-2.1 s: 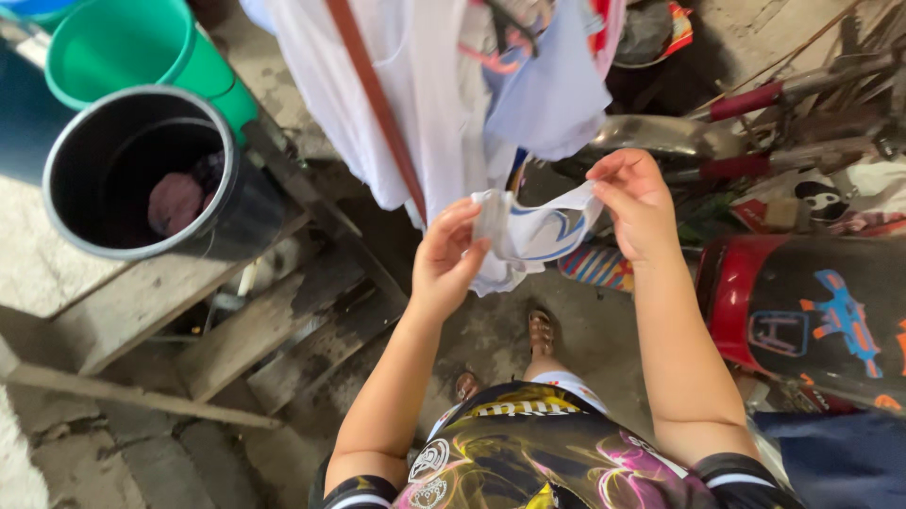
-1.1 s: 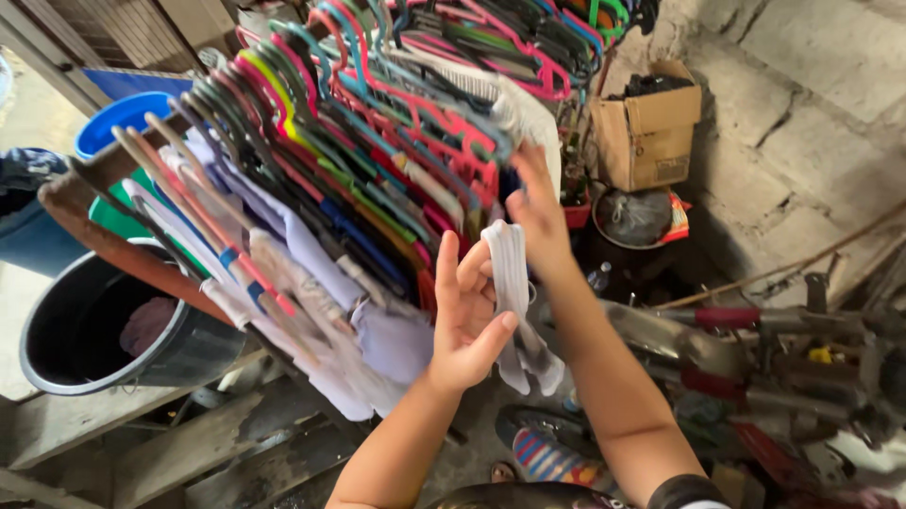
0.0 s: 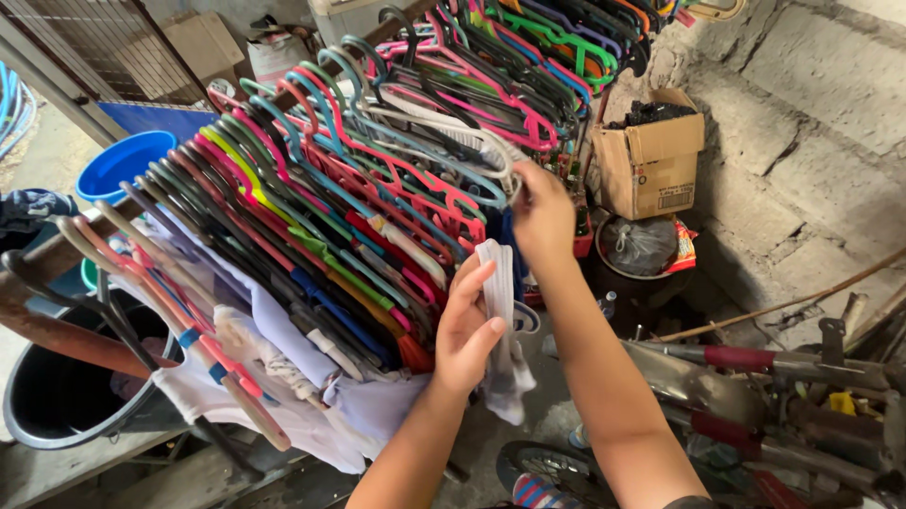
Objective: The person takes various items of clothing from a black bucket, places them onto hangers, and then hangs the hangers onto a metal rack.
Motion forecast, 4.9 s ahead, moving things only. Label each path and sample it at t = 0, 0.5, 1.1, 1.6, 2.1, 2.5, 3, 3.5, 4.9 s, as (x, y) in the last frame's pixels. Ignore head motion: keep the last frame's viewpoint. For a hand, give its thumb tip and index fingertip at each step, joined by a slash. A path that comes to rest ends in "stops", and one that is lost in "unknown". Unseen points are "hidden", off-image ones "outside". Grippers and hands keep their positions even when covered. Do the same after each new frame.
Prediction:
small white tank top with blue trim: (501, 332) (491, 339) (476, 352) (476, 373) (414, 487) (438, 420) (468, 404) (377, 492) outside
black plastic hanger: (450, 124) (457, 122) (485, 163) (580, 324) (544, 375) (524, 332) (503, 382) hidden outside
left hand: (502, 321)/(489, 263) (488, 325)/(480, 270) (480, 338)/(476, 285) (473, 359)/(437, 296) (431, 457)/(400, 378) (451, 425)/(427, 344) (462, 400)/(424, 329) (391, 489)/(385, 436) outside
right hand: (514, 189)/(516, 165) (529, 161)/(530, 151) (528, 202)/(526, 192) (629, 367)/(627, 344) (617, 412)/(583, 370) (643, 373)/(578, 314) (532, 377)/(509, 343) (402, 474)/(404, 467) outside/(405, 505)

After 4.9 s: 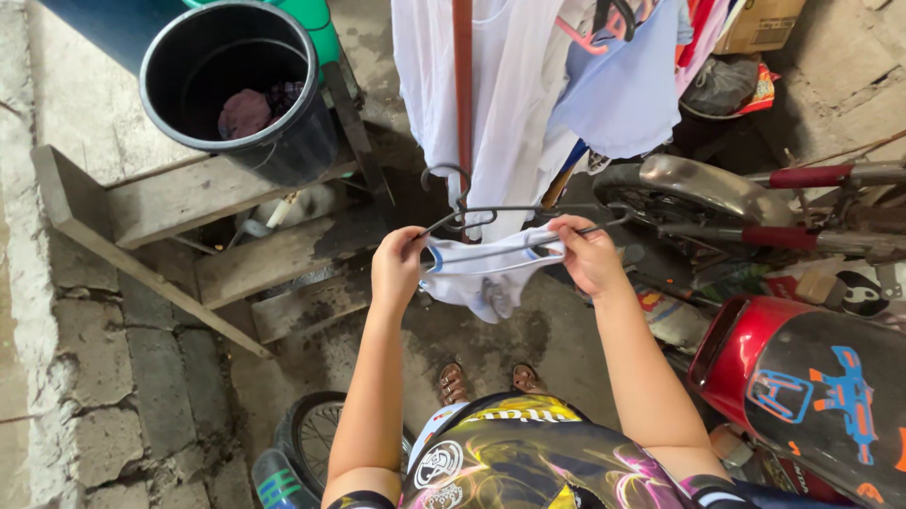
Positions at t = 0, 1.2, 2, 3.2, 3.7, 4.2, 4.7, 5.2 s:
small white tank top with blue trim: (488, 271) (487, 277) (484, 271) (446, 264) (461, 263) (456, 268) (468, 200) (504, 156)
black plastic hanger: (503, 226) (484, 248) (464, 255) (454, 239) (462, 233) (433, 240) (434, 157) (487, 122)
bunch of pink and black hangers with white tops: (517, 71) (517, 71) (517, 71) (517, 71) (517, 71) (517, 71) (517, 71) outside
left hand: (421, 240)/(421, 231) (402, 249)/(407, 242) (403, 266)/(410, 253) (379, 227)/(371, 233) (420, 249)/(409, 223) (457, 208)/(451, 204) (451, 131)/(462, 112) (468, 75)/(480, 53)
right hand: (563, 229)/(555, 223) (582, 216)/(579, 213) (545, 241)/(542, 213) (515, 231)/(519, 224) (525, 226)/(532, 222) (497, 244)/(506, 226) outside outside

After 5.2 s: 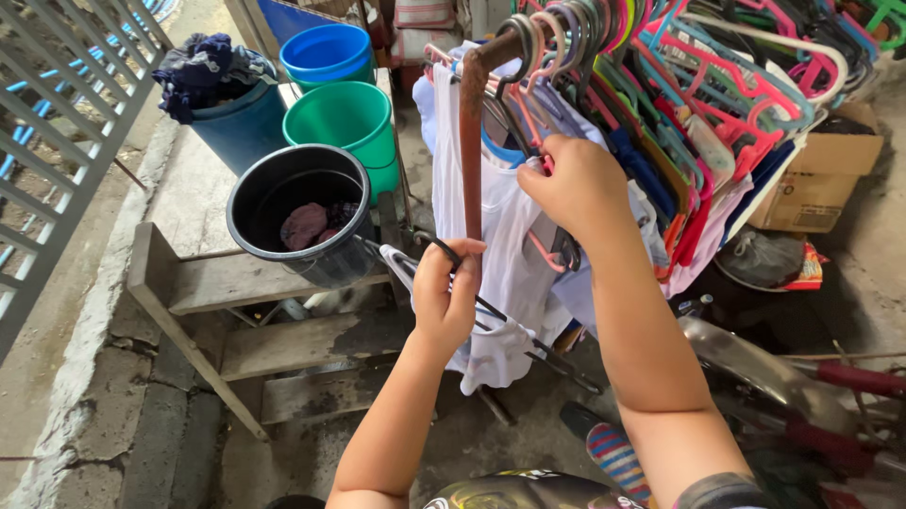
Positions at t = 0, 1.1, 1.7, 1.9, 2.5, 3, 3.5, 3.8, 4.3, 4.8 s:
small white tank top with blue trim: (484, 336) (487, 348) (531, 393) (530, 419) (511, 506) outside outside outside outside hidden
black plastic hanger: (474, 304) (478, 308) (521, 357) (523, 391) outside outside outside outside outside hidden
bunch of pink and black hangers with white tops: (517, 177) (539, 200) (585, 267) (608, 290) outside outside outside outside outside outside
left hand: (464, 262)/(476, 248) (470, 266)/(479, 254) (532, 327)/(541, 306) (534, 358)/(544, 337) outside outside outside outside outside unknown
right hand: (525, 174)/(548, 172) (576, 223)/(600, 209) (641, 336)/(660, 311) (662, 383)/(683, 356) outside outside outside outside outside unknown

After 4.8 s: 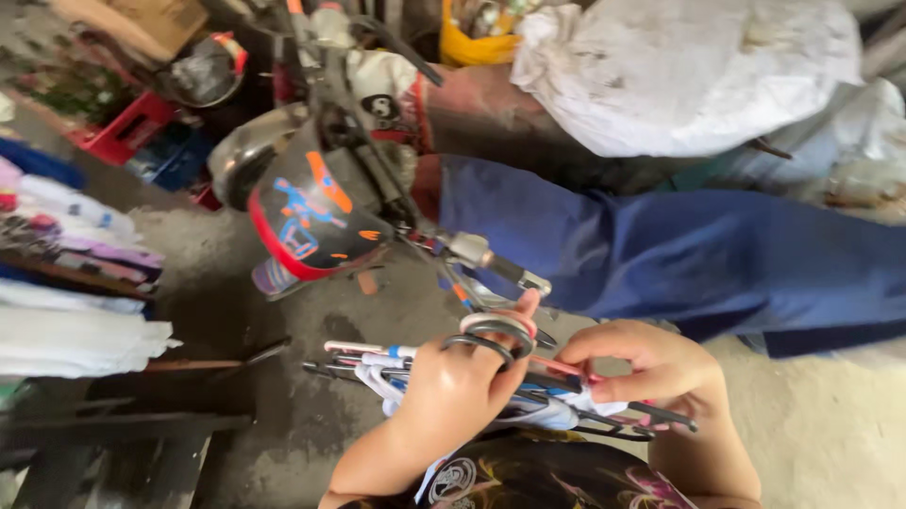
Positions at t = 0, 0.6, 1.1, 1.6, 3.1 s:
small white tank top with blue trim: (488, 404) (834, 461) outside outside outside
black plastic hanger: (474, 396) (810, 450) outside outside outside
bunch of pink and black hangers with white tops: (524, 379) (817, 440) outside outside outside
left hand: (518, 357)/(513, 328) (886, 428)/(884, 404) outside outside outside
right hand: (594, 396)/(562, 363) outside/(883, 453) outside outside outside

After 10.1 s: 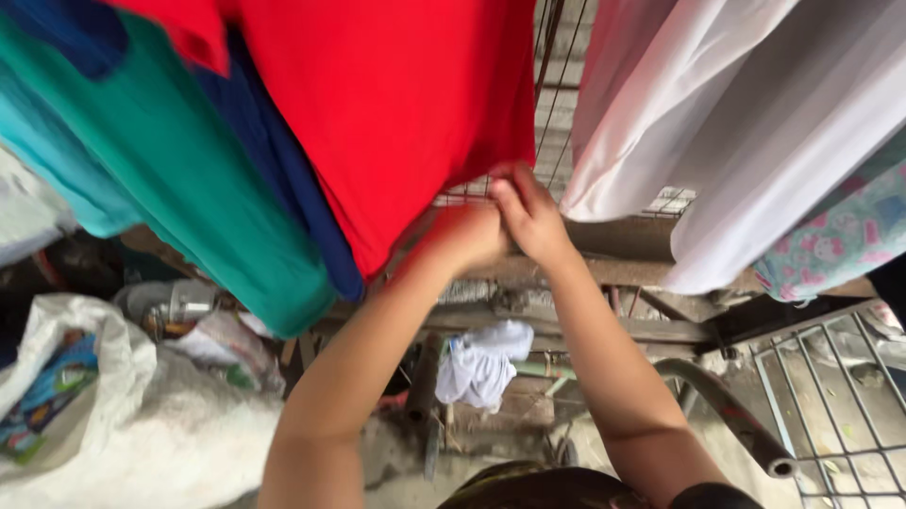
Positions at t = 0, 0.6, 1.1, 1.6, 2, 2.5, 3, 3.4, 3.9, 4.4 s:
small white tank top with blue trim: (481, 365) (481, 365) (489, 348) (525, 442) (505, 498) outside outside outside outside outside
black plastic hanger: hidden hidden hidden (547, 403) (505, 412) (518, 463) outside outside outside outside
left hand: (507, 240)/(500, 231) (501, 359)/(495, 340) (524, 419)/(517, 397) (482, 376)/(514, 382) (498, 451)/(515, 423) (489, 503)/(489, 462) outside outside outside outside
right hand: (498, 185)/(496, 176) (479, 359)/(480, 342) (530, 333)/(535, 325) (569, 430)/(550, 412) (553, 481)/(565, 454) outside outside outside outside outside

